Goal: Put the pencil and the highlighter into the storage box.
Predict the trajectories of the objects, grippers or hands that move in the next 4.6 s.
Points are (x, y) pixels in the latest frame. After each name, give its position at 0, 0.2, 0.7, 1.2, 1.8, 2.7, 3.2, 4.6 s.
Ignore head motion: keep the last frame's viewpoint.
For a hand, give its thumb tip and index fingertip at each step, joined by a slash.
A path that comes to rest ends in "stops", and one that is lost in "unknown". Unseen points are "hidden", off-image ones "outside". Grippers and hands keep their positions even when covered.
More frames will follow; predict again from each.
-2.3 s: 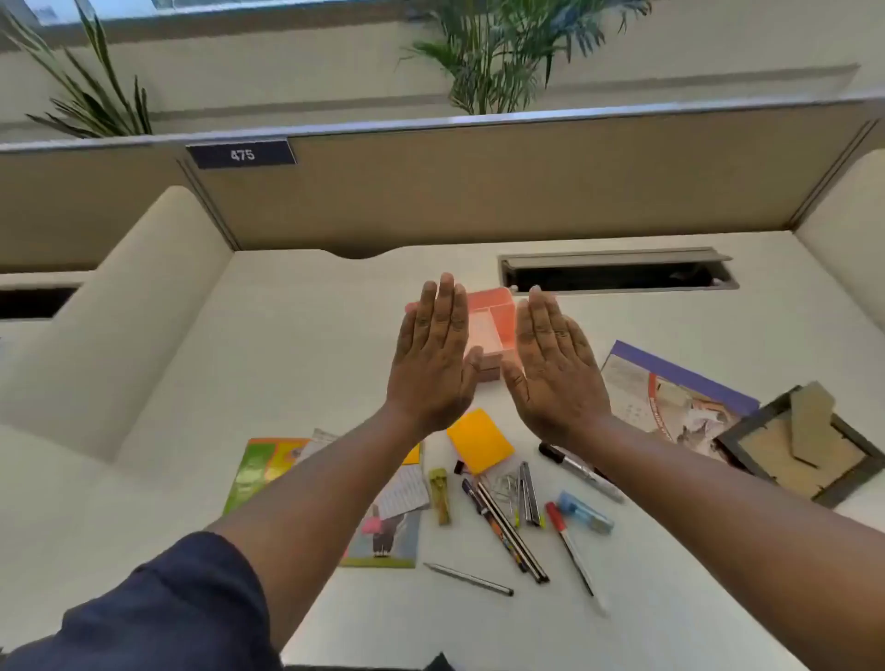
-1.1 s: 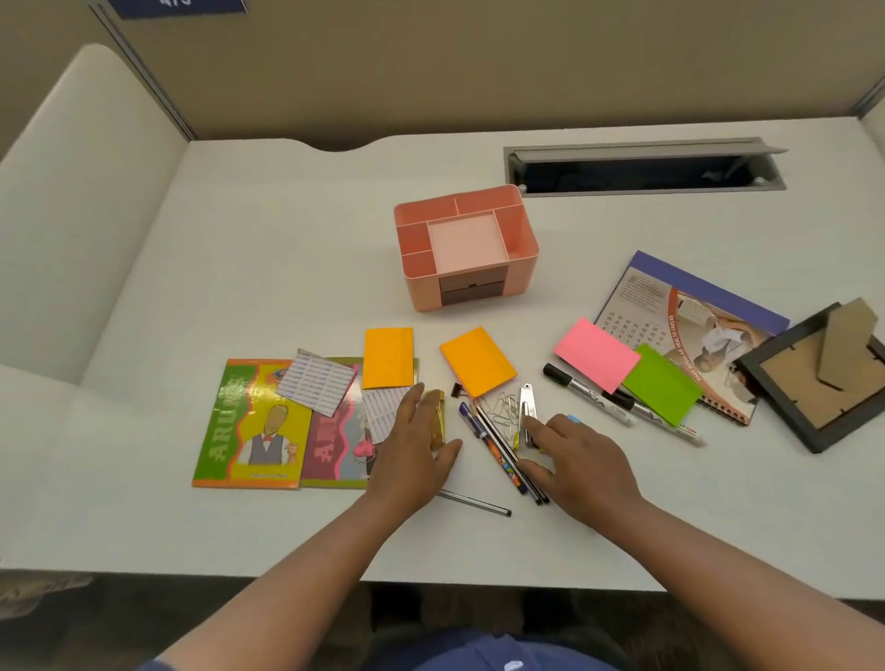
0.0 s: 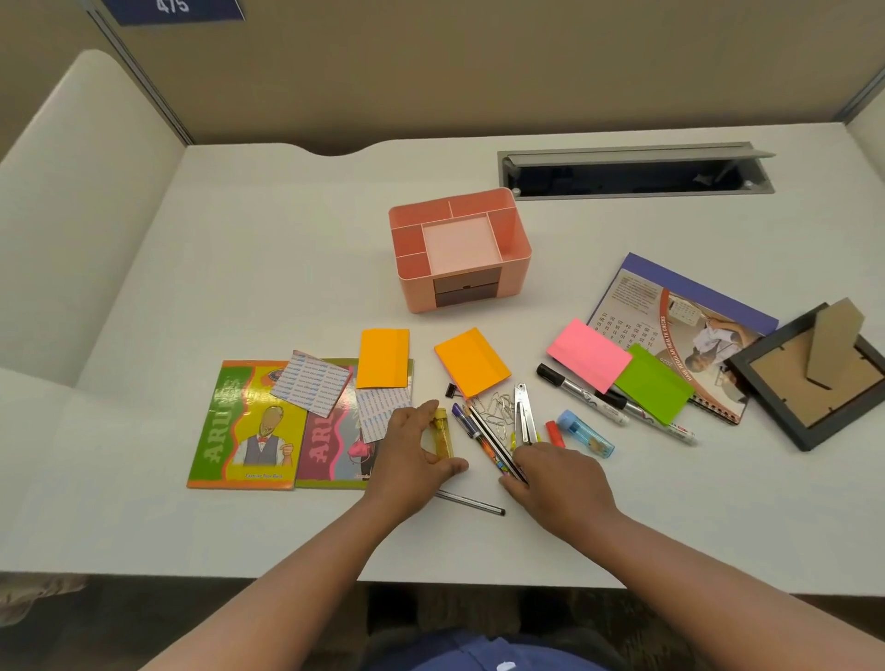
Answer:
purple and orange patterned pen: (481, 440) (481, 440) (486, 429) (465, 429) (454, 433) (468, 422) (442, 361) (411, 219)
pair of black striped pencils: (499, 445) (503, 447) (499, 435) (493, 431) (493, 450) (486, 446) (458, 360) (419, 222)
left hand: (468, 462)/(435, 399) (473, 459)/(430, 392) (462, 416)/(449, 394) (453, 403)/(441, 380) (446, 401)/(447, 395) (474, 415)/(478, 405) (449, 335)/(446, 324) (405, 236)/(392, 206)
right hand: (498, 469)/(513, 464) (505, 467)/(519, 464) (508, 459)/(515, 468) (493, 449)/(499, 471) (509, 469)/(517, 472) (488, 464)/(497, 469) (483, 353)/(491, 338) (499, 297)/(482, 251)

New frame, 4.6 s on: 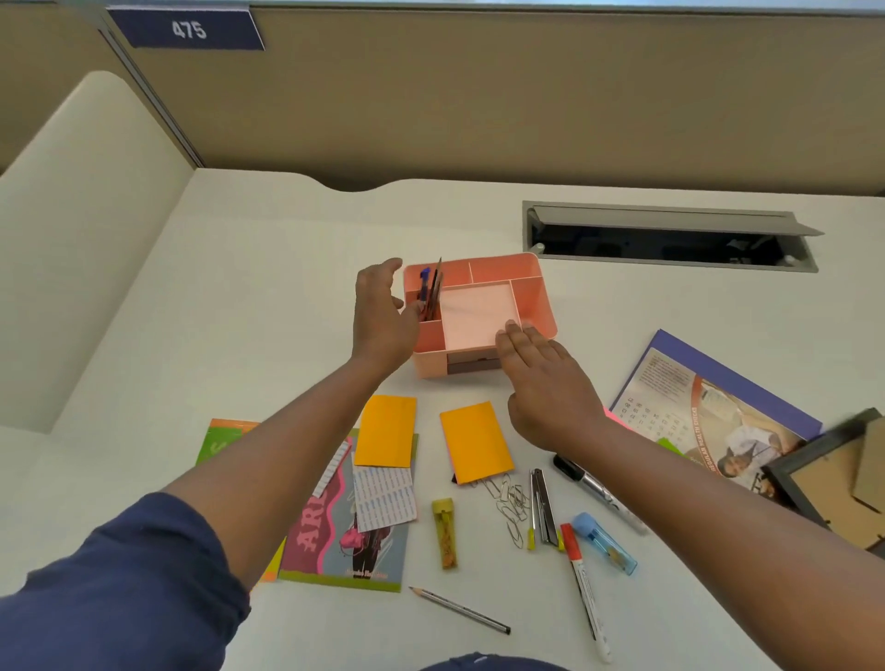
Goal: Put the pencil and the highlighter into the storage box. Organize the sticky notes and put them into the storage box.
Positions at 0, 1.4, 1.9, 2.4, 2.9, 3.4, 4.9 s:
yellow highlighter: (445, 533) (409, 305) (415, 307) (422, 317) stops
orange sticky note pad: (386, 430) (386, 430) (386, 430) (386, 430) (395, 428) (399, 425) (433, 490)
orange sticky note pad: (477, 441) (477, 441) (477, 441) (477, 441) (472, 443) (475, 432) (436, 478)
left hand: (420, 305)/(408, 272) (414, 298)/(409, 277) (422, 312)/(420, 291) (418, 327)/(421, 314) (404, 437)/(374, 409) (405, 427)/(380, 417) (415, 489)/(419, 471)
right hand: (519, 382)/(503, 328) (521, 383)/(502, 326) (520, 385)/(502, 326) (522, 385)/(502, 327) (485, 434)/(488, 382) (486, 452)/(490, 424) (459, 496)/(441, 482)

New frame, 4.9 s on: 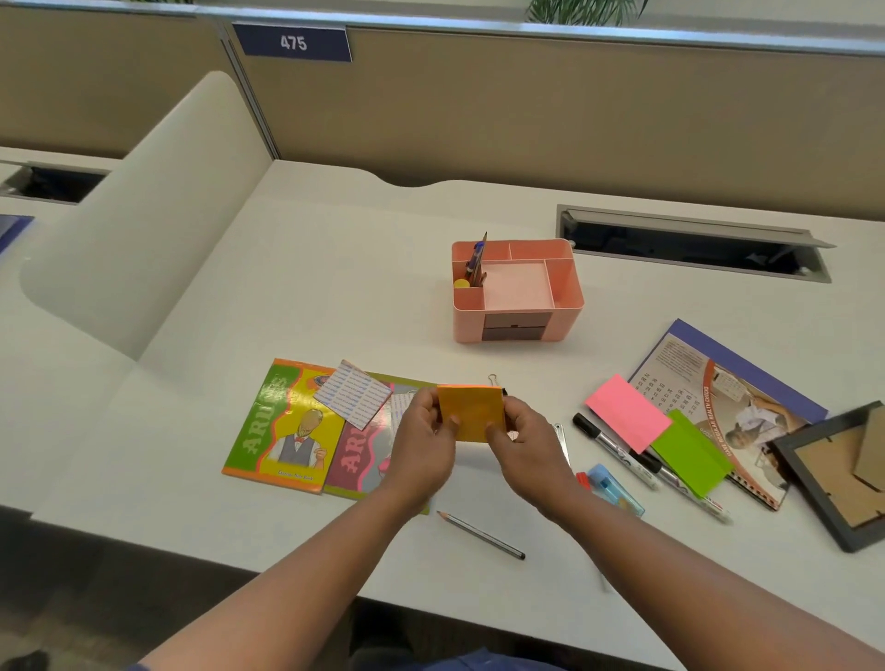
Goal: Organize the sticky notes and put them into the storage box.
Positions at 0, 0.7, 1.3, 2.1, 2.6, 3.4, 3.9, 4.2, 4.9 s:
orange sticky note pad: (470, 412) (485, 434) (485, 432) (463, 430) (464, 432) (479, 430) (475, 407) (497, 403) (493, 446)
sticky note pad with printed white back: (402, 407) (420, 418) (433, 430) hidden hidden hidden hidden hidden hidden
green sticky pad with printed white back: (353, 393) (353, 393) (353, 393) (344, 390) (384, 408) (394, 407) (455, 400) (474, 401) (491, 460)
left hand: (452, 417)/(458, 399) (431, 436)/(410, 409) (425, 427)/(427, 415) (400, 404)/(388, 395) (406, 432)/(357, 396) (418, 422)/(363, 389) (466, 420)/(474, 399) (478, 400)/(463, 362) (473, 465)/(476, 434)
right hand: (492, 423)/(477, 409) (501, 449)/(495, 424) (499, 446)/(497, 418) (480, 443)/(480, 414) (481, 444)/(482, 415) (495, 443)/(494, 414) (477, 423)/(472, 391) (485, 423)/(483, 386) (509, 476)/(493, 454)

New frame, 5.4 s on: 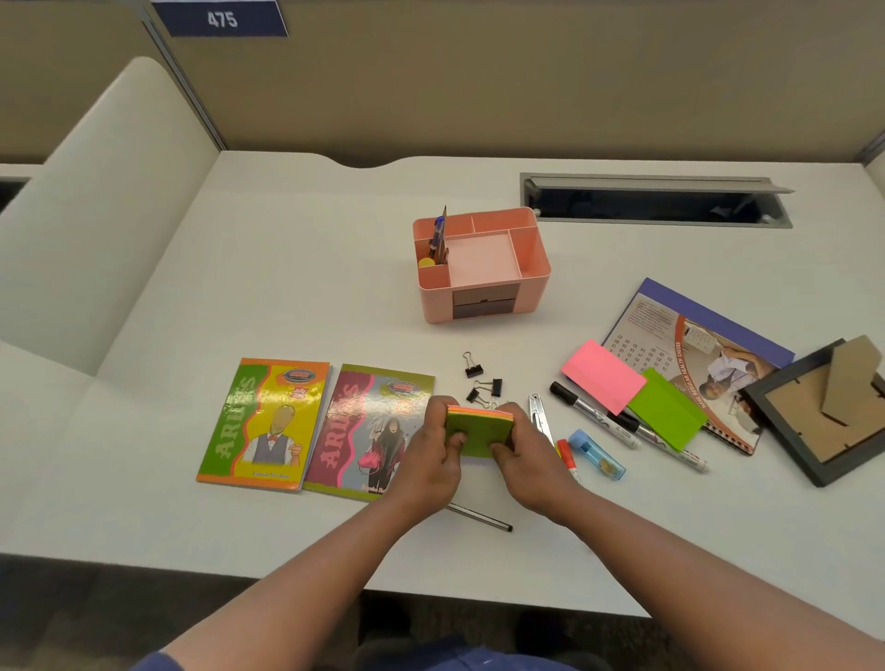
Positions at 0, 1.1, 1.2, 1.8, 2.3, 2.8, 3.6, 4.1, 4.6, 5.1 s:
green sticky pad with printed white back: (478, 433) (505, 399) (503, 397) (495, 383) hidden hidden hidden hidden hidden hidden
pink sticky note pad: (603, 376) (600, 357) (604, 361) (545, 374) (517, 381) (478, 428) (495, 412) (519, 400) (527, 396) (519, 385)
green sticky note pad: (666, 410) (666, 410) (666, 410) (666, 410) (666, 410) (666, 410) (666, 410) (651, 396) (656, 406) (568, 390)
left hand: (459, 435)/(460, 412) (491, 396)/(491, 378) (491, 394)/(490, 374) (494, 384)/(497, 357) (503, 378)/(503, 358) (459, 432)/(467, 414) (476, 417)/(486, 388) (502, 401)/(500, 375) (510, 401)/(506, 372) (517, 391)/(521, 362)
right hand: (498, 445)/(485, 424) (607, 377)/(622, 350) (615, 367)/(616, 352) (560, 384)/(564, 378) (528, 400)/(539, 370) (497, 436)/(487, 411) (564, 407)/(561, 372) (656, 416)/(675, 391) (661, 386)/(661, 379) (575, 377)/(574, 375)

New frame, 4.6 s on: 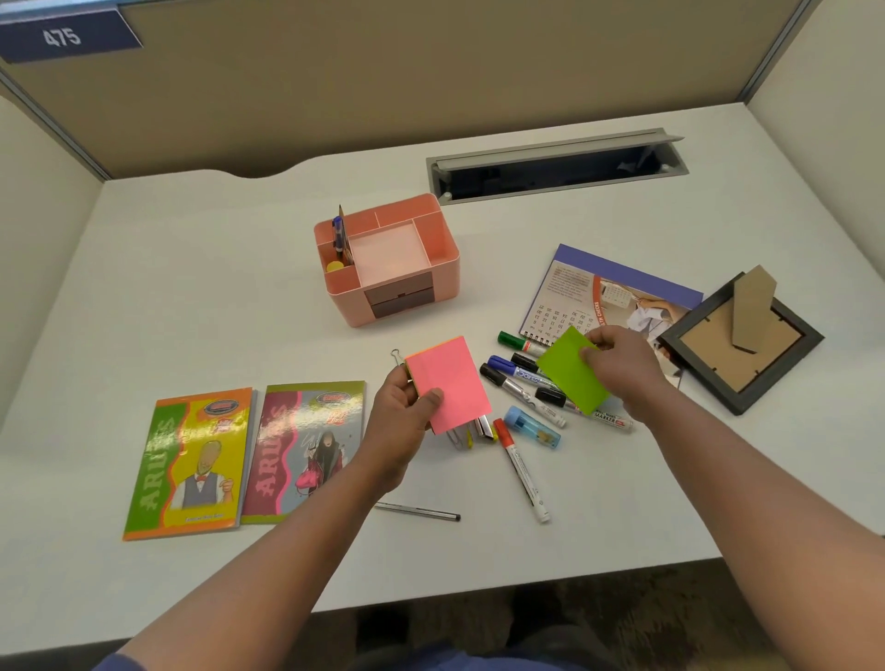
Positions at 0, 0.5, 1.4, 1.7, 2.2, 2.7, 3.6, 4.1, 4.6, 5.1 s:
green sticky note pad: (578, 369) (482, 373) (365, 420) (366, 426) (376, 424) (378, 341) (385, 144) (388, 183) (387, 201) (388, 205)
left hand: (435, 392)/(429, 364) (439, 381)/(438, 351) (384, 432)/(380, 400) (379, 443)/(379, 412) (384, 440)/(382, 415) (380, 351)/(391, 324) (390, 250)/(398, 231) (388, 253)/(402, 248) stops
right hand: (581, 349)/(580, 342) (492, 357)/(490, 355) (418, 422)/(401, 401) (418, 430)/(399, 408) (421, 430)/(404, 410) (411, 340)/(397, 321) (426, 148)/(416, 147) (417, 183)/(409, 193) (406, 205)/(402, 209) (405, 203)/(401, 204)

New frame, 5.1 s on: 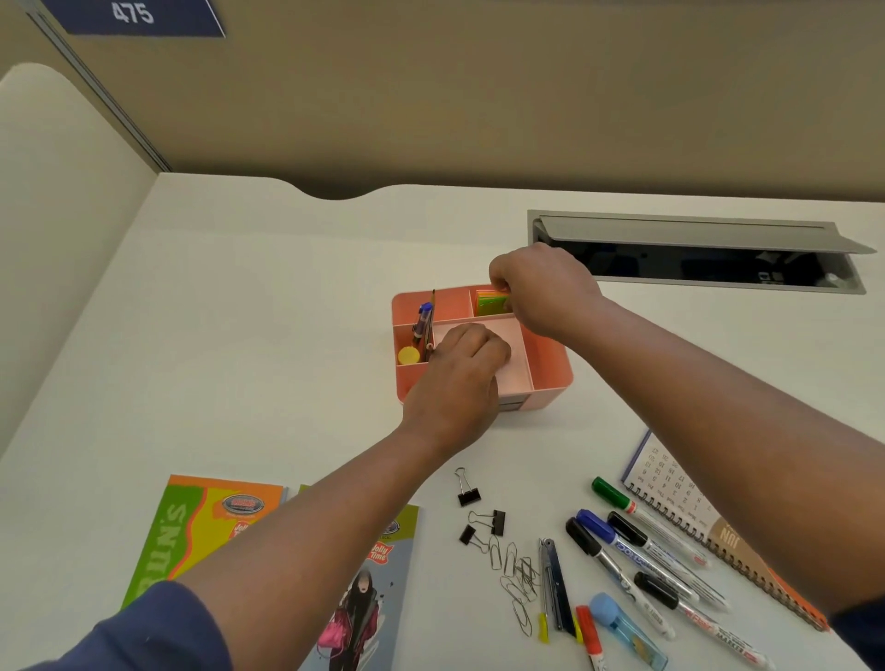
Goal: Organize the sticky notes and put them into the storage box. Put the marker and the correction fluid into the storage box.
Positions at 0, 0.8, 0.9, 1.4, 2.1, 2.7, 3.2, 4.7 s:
black-capped white marker: (619, 577) (619, 577) (619, 577) (619, 577) (619, 577) (620, 573) (655, 585) (596, 549)
red-capped white marker: (590, 638) (590, 638) (590, 638) (590, 638) (590, 638) (590, 638) outside (574, 547)
blue-capped white marker: (636, 555) (636, 555) (636, 555) (636, 555) (636, 555) (636, 555) (636, 555) (659, 574)
left hand: (485, 365)/(501, 356) (497, 367)/(504, 355) (499, 369)/(505, 355) (505, 370)/(512, 353) (591, 541)/(593, 509) (602, 549)/(603, 512) outside (614, 552)/(608, 535)
right hand: (511, 291)/(504, 291) (515, 325)/(517, 297) (516, 329)/(517, 308) (526, 340)/(516, 311) (630, 554)/(625, 565) (645, 607)/(660, 613) (673, 646)/(689, 645) (693, 610)/(689, 611)

